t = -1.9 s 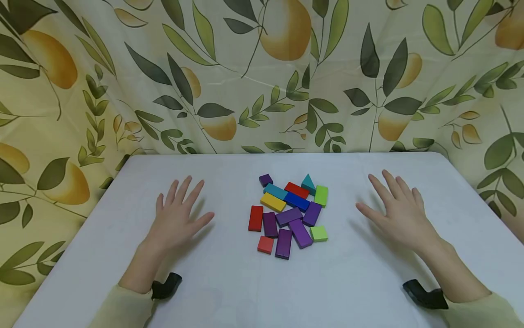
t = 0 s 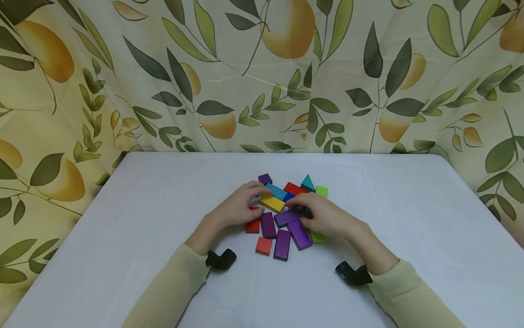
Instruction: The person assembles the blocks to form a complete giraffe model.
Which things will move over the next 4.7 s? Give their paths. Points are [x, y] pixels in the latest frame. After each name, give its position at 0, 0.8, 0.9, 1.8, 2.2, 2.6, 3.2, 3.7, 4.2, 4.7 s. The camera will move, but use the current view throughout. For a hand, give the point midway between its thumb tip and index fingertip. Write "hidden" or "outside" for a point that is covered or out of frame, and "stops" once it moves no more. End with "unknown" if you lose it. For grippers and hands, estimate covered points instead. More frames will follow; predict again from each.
yellow rectangular block: [273, 202] [272, 205] [272, 205] [273, 206] [273, 206] [275, 207] [278, 207] [274, 209] stops
violet rectangular block: [286, 218] [279, 217] [279, 217] [273, 218] [273, 218] [274, 218] [273, 220] [269, 221] [264, 224] [265, 223]
blue rectangular block: [289, 197] [289, 197] [289, 197] [289, 197] [289, 197] [289, 197] [296, 201] [294, 207] [294, 217] [291, 223]
left hand: [278, 203] [275, 206] [275, 205] [275, 206] [279, 206] [284, 214] [281, 216] [278, 217] stops
right hand: [302, 213] [294, 219] [294, 219] [291, 221] [293, 221] [301, 211] [308, 206] [309, 209] [309, 220] [306, 226]

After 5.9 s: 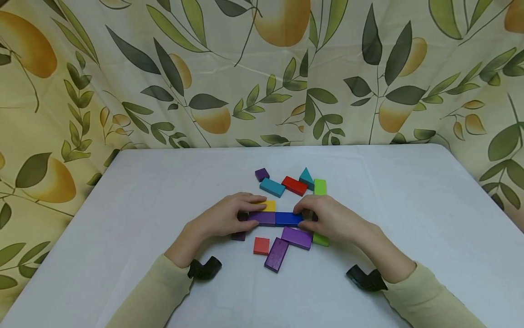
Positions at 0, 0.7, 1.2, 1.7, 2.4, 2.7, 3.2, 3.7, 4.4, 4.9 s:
bright purple rectangular block: [296, 238] [296, 238] [296, 237] [298, 234] [289, 203] [289, 206] stops
right hand: [304, 220] [306, 220] [306, 241] [309, 237] [302, 205] [301, 207] [303, 216] stops

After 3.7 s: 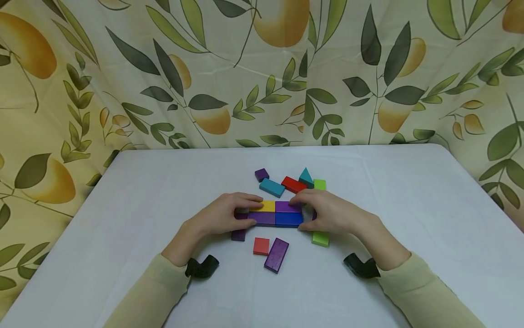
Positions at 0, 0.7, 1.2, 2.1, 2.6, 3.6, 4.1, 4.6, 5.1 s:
purple rectangular block: [277, 255] [277, 255] [277, 255] [277, 255] [277, 255] [276, 255] [291, 253] [297, 248] [298, 245]
right hand: [302, 216] [301, 217] [302, 218] [301, 217] [292, 232] [282, 258] [297, 256] [304, 252] [304, 248]

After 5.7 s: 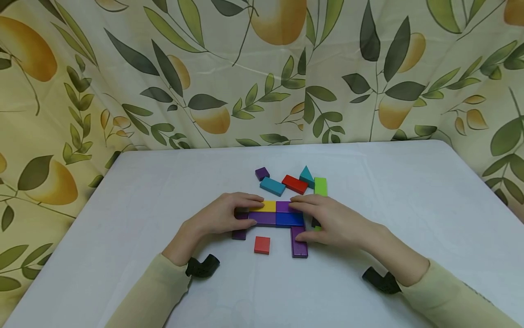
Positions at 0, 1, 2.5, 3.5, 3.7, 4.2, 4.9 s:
dark purple rectangular block: [239, 233] [239, 233] [239, 233] [236, 234] [236, 240] [237, 247] [250, 249]

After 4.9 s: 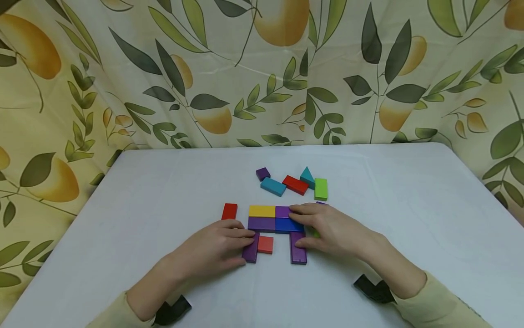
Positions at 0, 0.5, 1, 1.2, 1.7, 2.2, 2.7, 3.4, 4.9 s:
coral square block: [265, 244] [265, 244] [265, 244] [265, 244] [265, 244] [265, 244] [265, 244] [265, 244] [262, 256]
left hand: [261, 251] [263, 250] [263, 250] [265, 246] [270, 228] [270, 228] unknown

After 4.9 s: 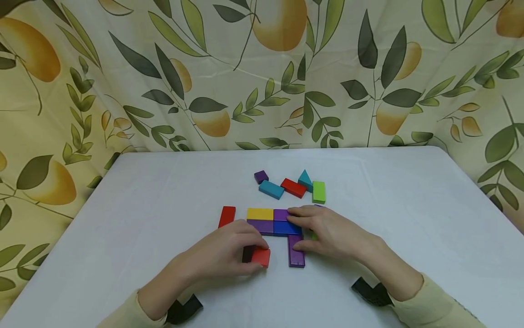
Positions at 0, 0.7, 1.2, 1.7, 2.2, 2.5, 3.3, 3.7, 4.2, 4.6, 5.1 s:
coral square block: [260, 258] [246, 267] [247, 270] stops
lime green square block: [314, 236] [314, 236] [314, 236] [314, 236] [314, 236] [314, 236] [314, 236] [314, 236] [320, 241] [319, 246] [321, 250]
left hand: [274, 259] [261, 269] [261, 272] [258, 273] [261, 269] [268, 249] [270, 239] [269, 239] unknown

